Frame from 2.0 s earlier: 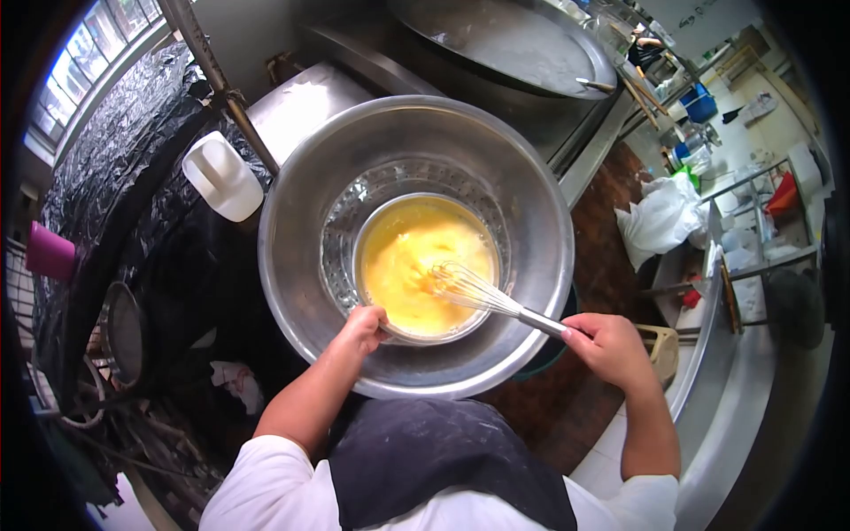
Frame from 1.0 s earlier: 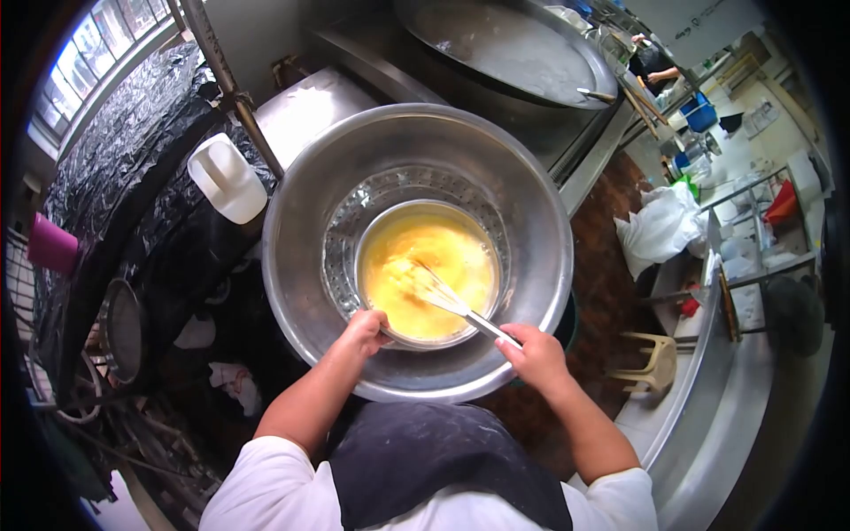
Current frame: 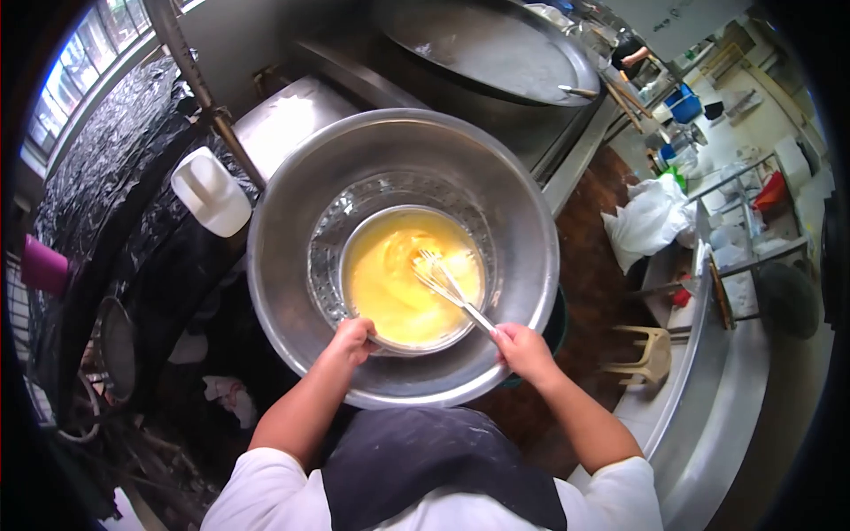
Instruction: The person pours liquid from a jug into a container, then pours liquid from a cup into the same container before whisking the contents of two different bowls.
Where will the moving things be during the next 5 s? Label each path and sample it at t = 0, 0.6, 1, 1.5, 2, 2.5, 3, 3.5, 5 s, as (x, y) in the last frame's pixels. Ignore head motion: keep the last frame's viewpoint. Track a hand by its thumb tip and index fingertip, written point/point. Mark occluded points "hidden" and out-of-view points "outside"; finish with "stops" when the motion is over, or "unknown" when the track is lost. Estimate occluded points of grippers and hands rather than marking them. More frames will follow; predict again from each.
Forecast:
steel bowl of yellow mixture: (413, 279) (413, 279) (411, 280) (374, 277) (233, 314) (169, 309) (170, 300) (175, 298) (161, 279)
metal wire whisk: (460, 300) (440, 310) (440, 310) (440, 310) (440, 310) (440, 310) (440, 310) (440, 310) (234, 264)
steel bowl of cloudy liquid: (116, 349) (116, 349) (116, 349) (116, 349) (116, 349) (116, 349) (116, 349) (116, 349) (127, 372)
left hand: (375, 326)/(379, 315) (375, 326)/(379, 313) (371, 328)/(376, 317) (328, 335)/(337, 319) (213, 373)/(221, 356) (163, 362)/(166, 349) (159, 334)/(160, 326) (156, 318)/(161, 306) (149, 398)/(149, 392)
right hand: (490, 332)/(487, 342) (469, 332)/(482, 318) (472, 293)/(468, 287) (457, 292)/(457, 293) (316, 314)/(316, 316) (212, 299)/(214, 299) (193, 268)/(196, 271) (190, 254)/(193, 256) (187, 298)/(197, 289)

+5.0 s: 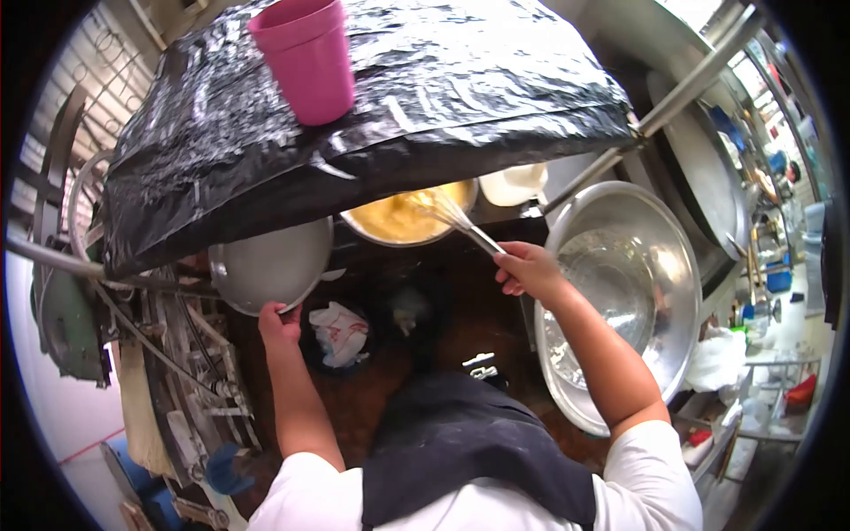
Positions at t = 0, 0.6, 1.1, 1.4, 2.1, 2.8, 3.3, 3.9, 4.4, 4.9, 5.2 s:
metal wire whisk: (465, 226) (482, 219) (496, 223) (503, 227) (487, 346) (612, 380) (612, 380) (658, 370) (669, 374) (681, 382) (671, 375)
steel bowl of cloudy liquid: (271, 262) (293, 292) (338, 313) (368, 319) (426, 341) (636, 359) (661, 338) (649, 339) stops
left hand: (278, 301)/(276, 293) (293, 353)/(290, 340) (325, 382)/(324, 362) (348, 386)/(347, 365) (385, 397)/(377, 372) (536, 389)/(539, 372) (593, 347)/(597, 337) (586, 344)/(586, 340) stops
right hand: (496, 255)/(493, 248) (523, 259)/(513, 233) (547, 250)/(523, 260) (555, 255)/(530, 264) (544, 375)/(538, 359) (638, 375)/(635, 370) (648, 368)/(646, 372) (641, 386)/(647, 375) (650, 399)/(650, 386) (661, 407)/(661, 393) (654, 397)/(651, 384)

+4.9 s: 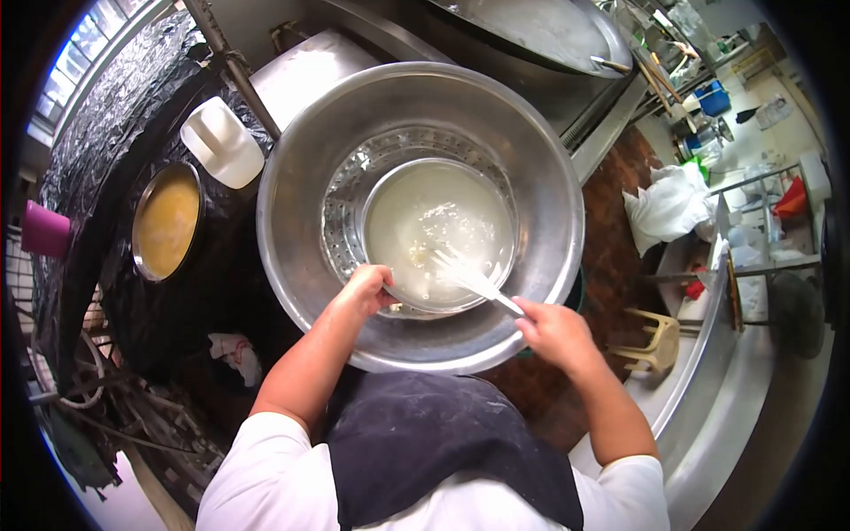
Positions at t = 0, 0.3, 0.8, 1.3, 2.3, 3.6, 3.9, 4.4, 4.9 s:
metal wire whisk: (485, 287) (467, 279) (495, 280) (502, 257) (480, 281) (508, 255) (501, 274) (533, 240) (532, 228)
right hand: (523, 319)/(517, 297) (499, 310)/(495, 290) (535, 306)/(529, 287) (530, 283)/(528, 264) (517, 305)/(510, 285) (534, 282)/(529, 265) (548, 302)/(542, 283) (571, 283)/(571, 263) (561, 265)/(562, 249)

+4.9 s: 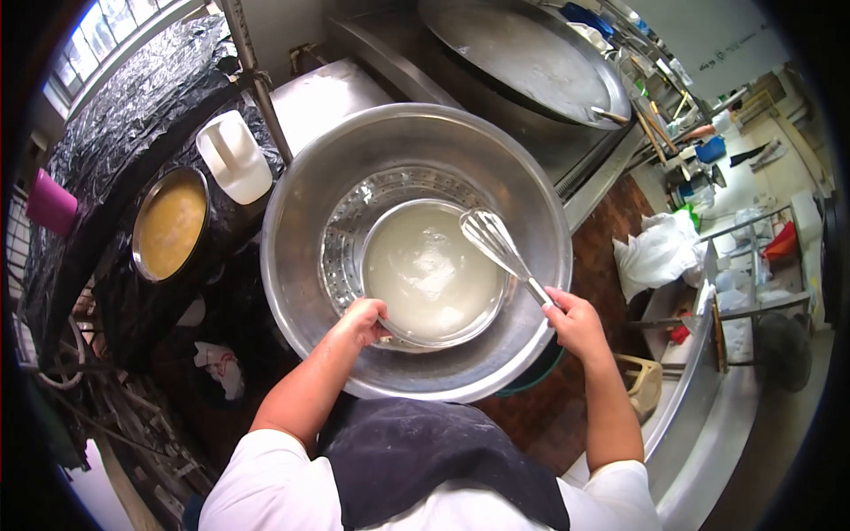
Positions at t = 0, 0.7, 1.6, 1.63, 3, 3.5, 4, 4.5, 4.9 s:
metal wire whisk: (522, 272) (490, 297) (478, 288) (471, 288) (115, 321) stops
steel bowl of cloudy liquid: (434, 273) (430, 273) (434, 272) (433, 272) (319, 287) (161, 347) (119, 341) (121, 334) (127, 332)
left hand: (387, 311)/(396, 304) (383, 311)/(389, 303) (387, 311)/(394, 304) (387, 311)/(394, 304) (277, 343)/(291, 328) (154, 389)/(163, 371) (126, 381)/(128, 367) (117, 355)/(117, 346) (107, 333)/(110, 332)
right hand: (547, 308)/(548, 293) (519, 323)/(515, 309) (502, 316)/(499, 311) (499, 316)/(497, 313) (430, 291)/(429, 290) (230, 346)/(232, 342) (152, 326)/(154, 324) (142, 301)/(148, 300) (147, 287)/(148, 281)

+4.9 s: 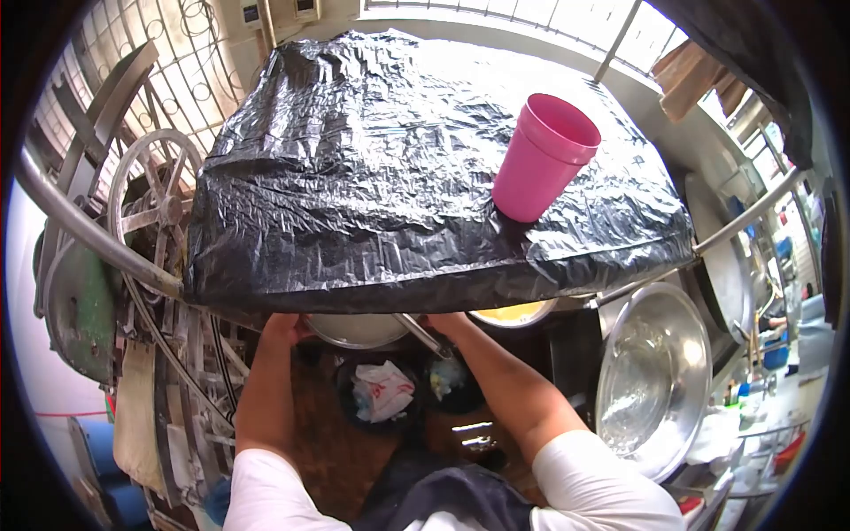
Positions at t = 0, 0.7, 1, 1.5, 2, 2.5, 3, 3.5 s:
steel bowl of cloudy liquid: (361, 327) (366, 290) stops
left hand: (307, 299)/(310, 299) (406, 417)/(401, 430) outside unknown
right hand: (419, 296)/(416, 288) (513, 395)/(504, 402) (513, 461)/(512, 452) (572, 519)/(570, 516) (565, 508)/(563, 508) (554, 481)/(551, 482) (541, 482)/(540, 482) (484, 482)/(488, 478)

